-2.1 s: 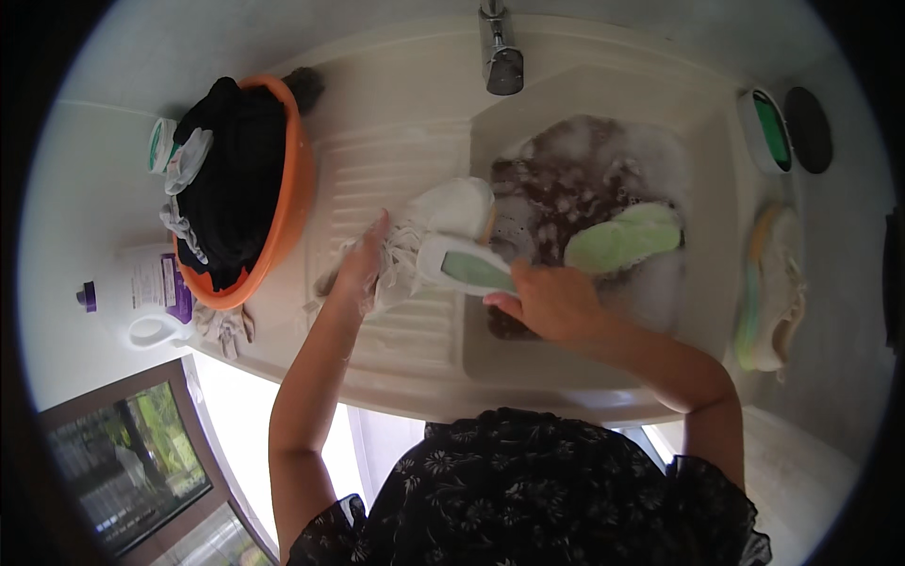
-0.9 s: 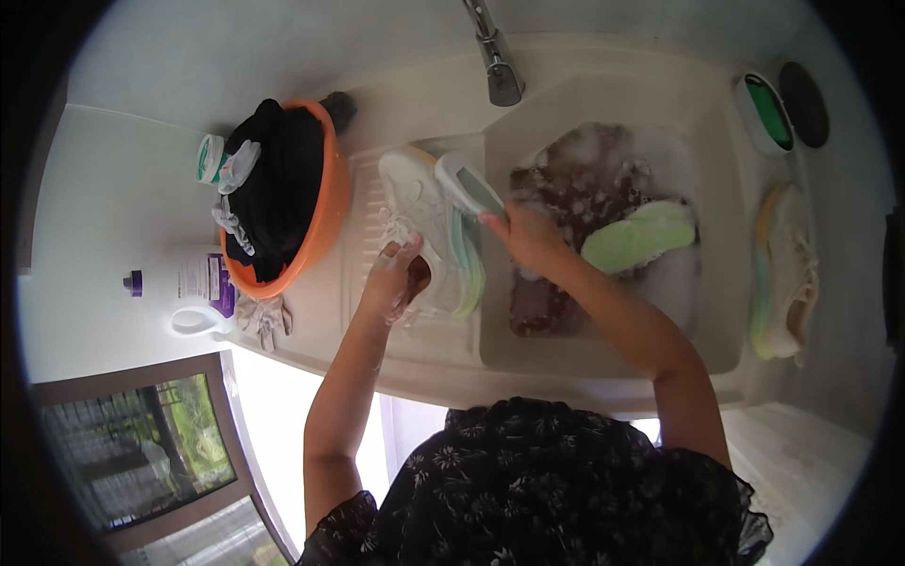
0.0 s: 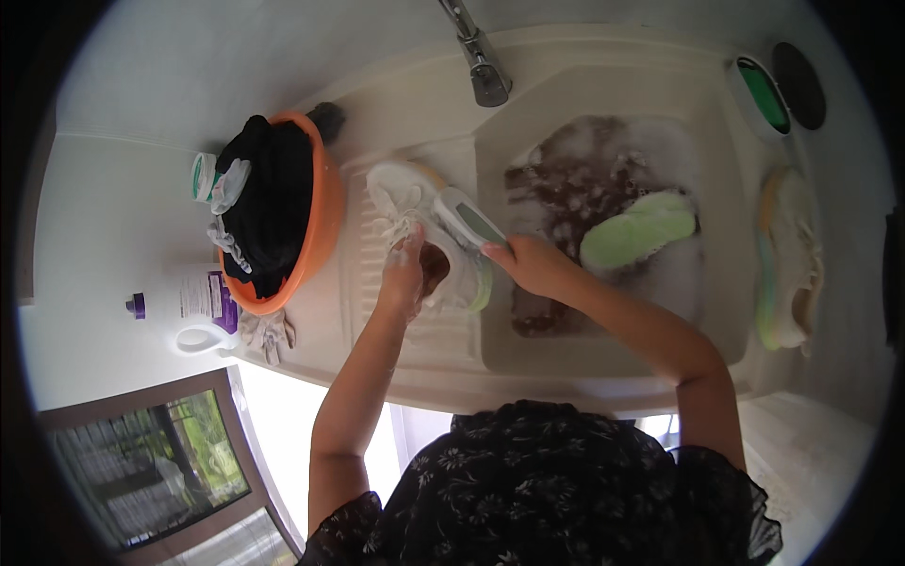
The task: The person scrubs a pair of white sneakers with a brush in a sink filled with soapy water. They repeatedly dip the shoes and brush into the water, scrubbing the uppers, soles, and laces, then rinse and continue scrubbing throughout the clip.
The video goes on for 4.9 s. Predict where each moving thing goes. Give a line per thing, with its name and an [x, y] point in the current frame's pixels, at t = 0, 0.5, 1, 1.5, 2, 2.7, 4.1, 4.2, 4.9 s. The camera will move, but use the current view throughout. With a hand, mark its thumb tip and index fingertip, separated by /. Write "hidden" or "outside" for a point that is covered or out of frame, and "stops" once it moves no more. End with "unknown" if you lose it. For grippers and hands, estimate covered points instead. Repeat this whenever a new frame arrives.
white sneaker with pastel sole: [428, 238] [427, 235] [429, 240] [418, 266] [417, 261] [414, 264] [459, 251] stops
white and green scrub brush: [472, 222] [464, 234] [498, 236] [460, 211] [506, 218] [470, 190] [444, 215] [452, 204] [476, 210]
left hand: [419, 222]/[433, 230] [416, 216]/[442, 227] [452, 292]/[441, 278] [470, 249]/[469, 231] [475, 236]/[475, 209] [472, 232]/[465, 205] [462, 265]/[458, 249] stops
right hand: [490, 254]/[516, 266] [486, 265]/[514, 264] [519, 268]/[546, 268] [489, 247]/[521, 238] [516, 243]/[555, 238] [488, 220]/[523, 212] [472, 226]/[516, 193] [484, 221]/[525, 188] [515, 222]/[561, 181]

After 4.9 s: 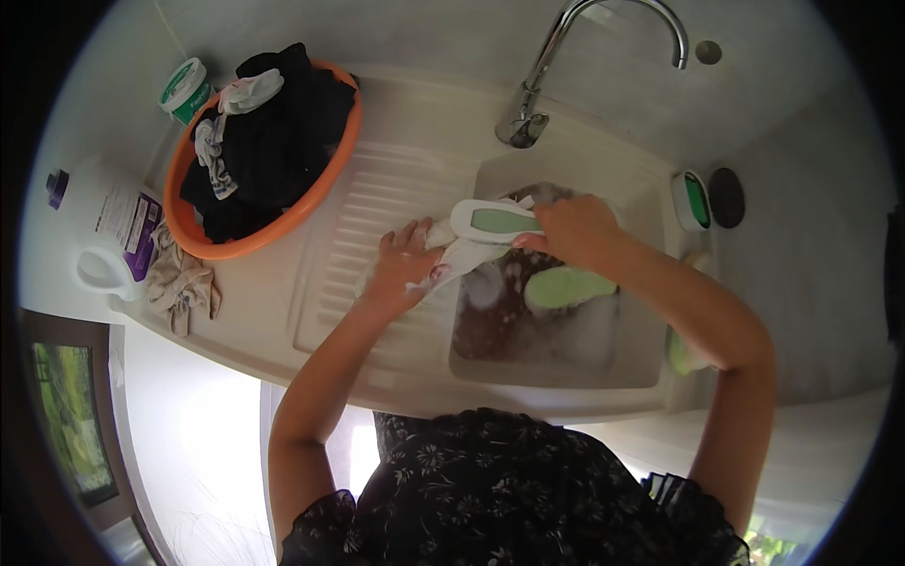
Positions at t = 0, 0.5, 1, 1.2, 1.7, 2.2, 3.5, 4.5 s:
white sneaker with pastel sole: [444, 255] [448, 249] [442, 254] [446, 251] [447, 249] [442, 253] [414, 244] [438, 231]
white and green scrub brush: [496, 221] [550, 192] [484, 225] [508, 230] [507, 219] [494, 225] [505, 224] [490, 204]
left hand: [440, 270]/[439, 256] [438, 271]/[438, 252] [431, 260]/[425, 232] [421, 257]/[422, 237] [421, 262]/[419, 229] [417, 258]/[417, 228] [382, 254]/[387, 233] [448, 224]/[450, 202]
right hand: [534, 238]/[570, 219] [559, 221]/[596, 204] [517, 256]/[554, 240] [522, 262]/[558, 247] [523, 246]/[557, 226] [527, 237]/[563, 225] [517, 244]/[505, 269] [495, 229]/[481, 252]

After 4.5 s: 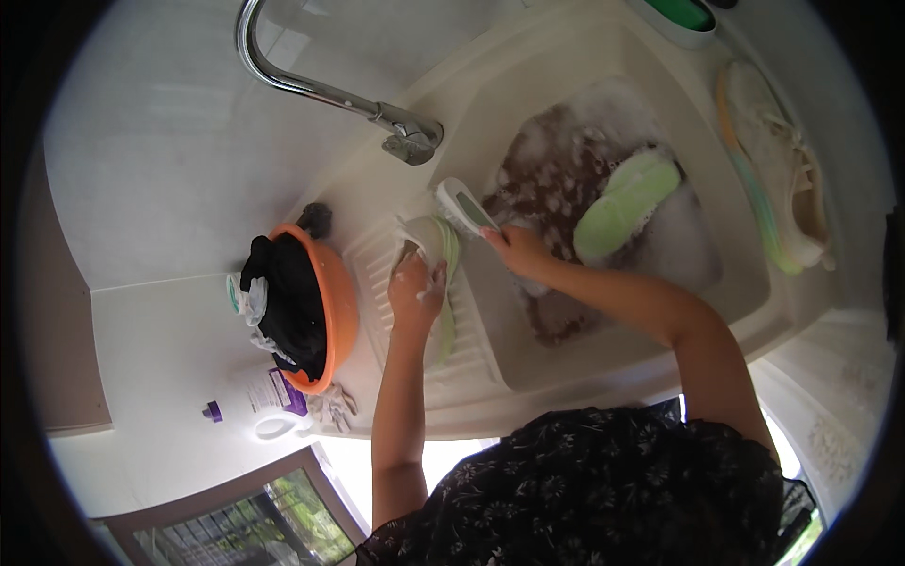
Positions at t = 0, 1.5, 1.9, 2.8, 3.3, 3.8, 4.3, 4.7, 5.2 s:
white sneaker with pastel sole: [430, 280] [384, 288] [392, 294] [388, 300] [428, 302] [431, 303] [449, 287] [432, 293] [436, 296]
white and green scrub brush: [468, 208] [446, 267] [434, 265] [476, 241] [484, 267] [486, 293] [460, 245] [425, 233] [432, 233]
left hand: [436, 267]/[421, 251] [357, 280]/[352, 262] [351, 286]/[348, 268] [365, 322]/[365, 298] [421, 322]/[414, 317] [409, 288]/[400, 281] [421, 276]/[425, 278] [443, 290]/[437, 287] [419, 276]/[414, 286]
right hand: [484, 230]/[501, 249] [475, 310]/[497, 290] [463, 302]/[487, 284] [494, 280]/[501, 260] [509, 299]/[519, 284] [516, 317]/[535, 291] [484, 268]/[504, 232] [450, 273]/[457, 259] [456, 277]/[459, 253]

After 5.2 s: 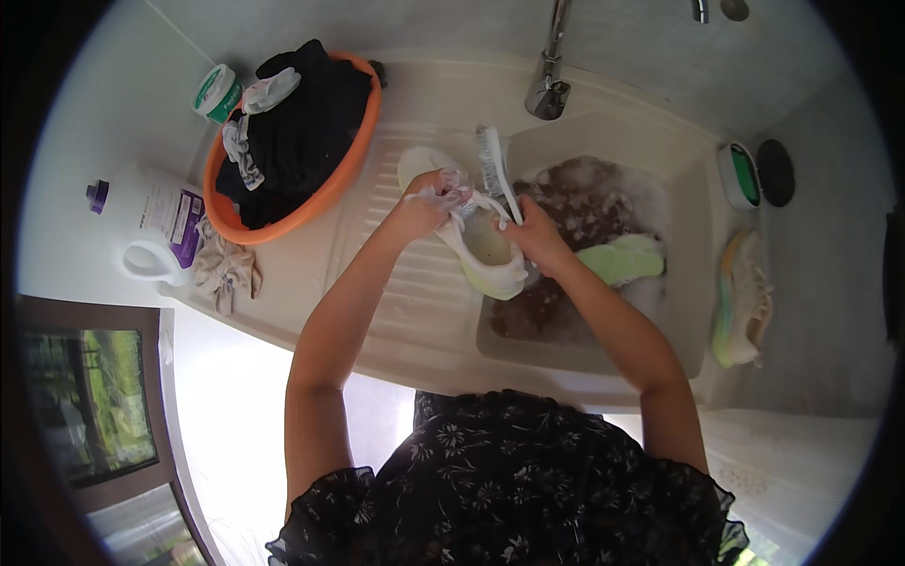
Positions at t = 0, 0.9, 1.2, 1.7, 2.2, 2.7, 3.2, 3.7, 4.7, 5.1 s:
white sneaker with pastel sole: [467, 224] [459, 223] [471, 223] [469, 227] [455, 222] [426, 220] [468, 246] [469, 242] [458, 241] [475, 240]
white and green scrub brush: [498, 173] [459, 201] [468, 198] [493, 199] [564, 199] [531, 201] [494, 236] [531, 183] [494, 212] [532, 175]
left hand: [465, 196]/[451, 201] [438, 199]/[434, 194] [448, 203]/[450, 197] [444, 211]/[452, 207] [424, 212]/[430, 207] [414, 211]/[433, 215] [443, 199]/[476, 221] [445, 219]/[465, 242] [397, 189]/[461, 212] [424, 195]/[475, 222]
right hand: [492, 221]/[501, 205] [496, 218]/[518, 203] [511, 221]/[536, 209] [532, 220]/[553, 206] [584, 224]/[605, 222] [547, 232]/[560, 234] [522, 263]/[543, 256] [541, 224]/[561, 222] [508, 258]/[527, 249] [544, 213]/[562, 213]

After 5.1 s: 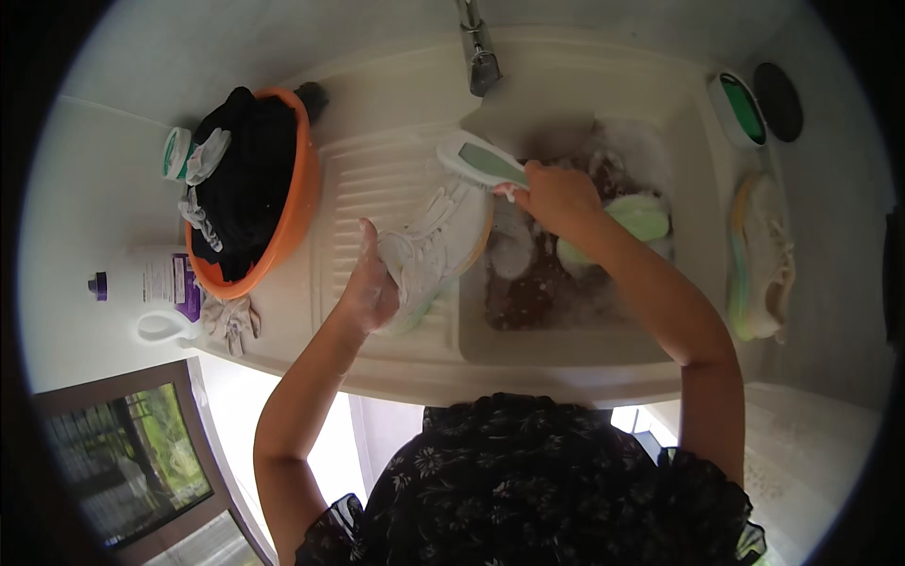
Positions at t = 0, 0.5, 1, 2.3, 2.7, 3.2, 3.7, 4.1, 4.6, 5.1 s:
white sneaker with pastel sole: [433, 249] [432, 240] [418, 244] [400, 251] [396, 254] [406, 268] [404, 270] [403, 273] [402, 279] [408, 246]
white and green scrub brush: [484, 161] [505, 127] [490, 211] [504, 229] [501, 224] [510, 200] [491, 224] [498, 220] [476, 220] [483, 172]
left hand: [365, 219]/[432, 228] [431, 251]/[433, 241] [410, 275]/[404, 256] [383, 284]/[382, 265] [384, 290]/[379, 265] [367, 254]/[374, 264] [370, 257]/[373, 270] [372, 254]/[378, 264] [373, 258]/[377, 263] [374, 236]/[389, 238]
right hand: [504, 201]/[528, 195] [507, 162]/[538, 174] [518, 231]/[539, 225] [503, 253]/[514, 246] [502, 265]/[508, 247] [477, 235]/[494, 205] [494, 254]/[506, 230] [497, 228]/[512, 228] [488, 232]/[513, 227] [487, 215]/[518, 196]

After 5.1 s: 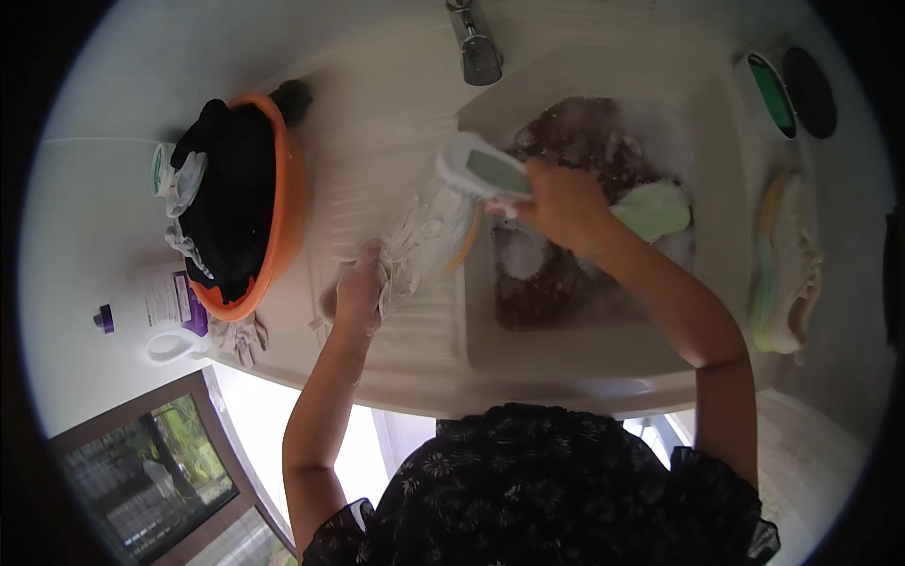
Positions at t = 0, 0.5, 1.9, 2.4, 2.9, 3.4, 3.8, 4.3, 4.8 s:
white sneaker with pastel sole: [410, 252] [428, 254] [400, 246] [410, 250] [404, 248] [407, 246] [413, 247] [425, 251] [400, 227]
white and green scrub brush: [486, 170] [481, 143] [476, 217] [448, 159] [447, 236] [484, 263] [501, 236] [445, 251] hidden
left hand: [372, 244]/[389, 243] [401, 259]/[409, 261] [376, 238]/[386, 229] [373, 253]/[385, 248] [380, 234]/[391, 236] [420, 294]/[416, 282] [402, 232]/[394, 219] [426, 222]/[409, 223] [385, 262]/[377, 194]
right hand: [493, 221]/[528, 195] [500, 185]/[541, 175] [491, 262]/[514, 248] [461, 215]/[485, 206] [478, 268]/[504, 251] [523, 286]/[545, 271] [534, 267]/[563, 250] [492, 274]/[507, 259] [464, 243]/[446, 226]

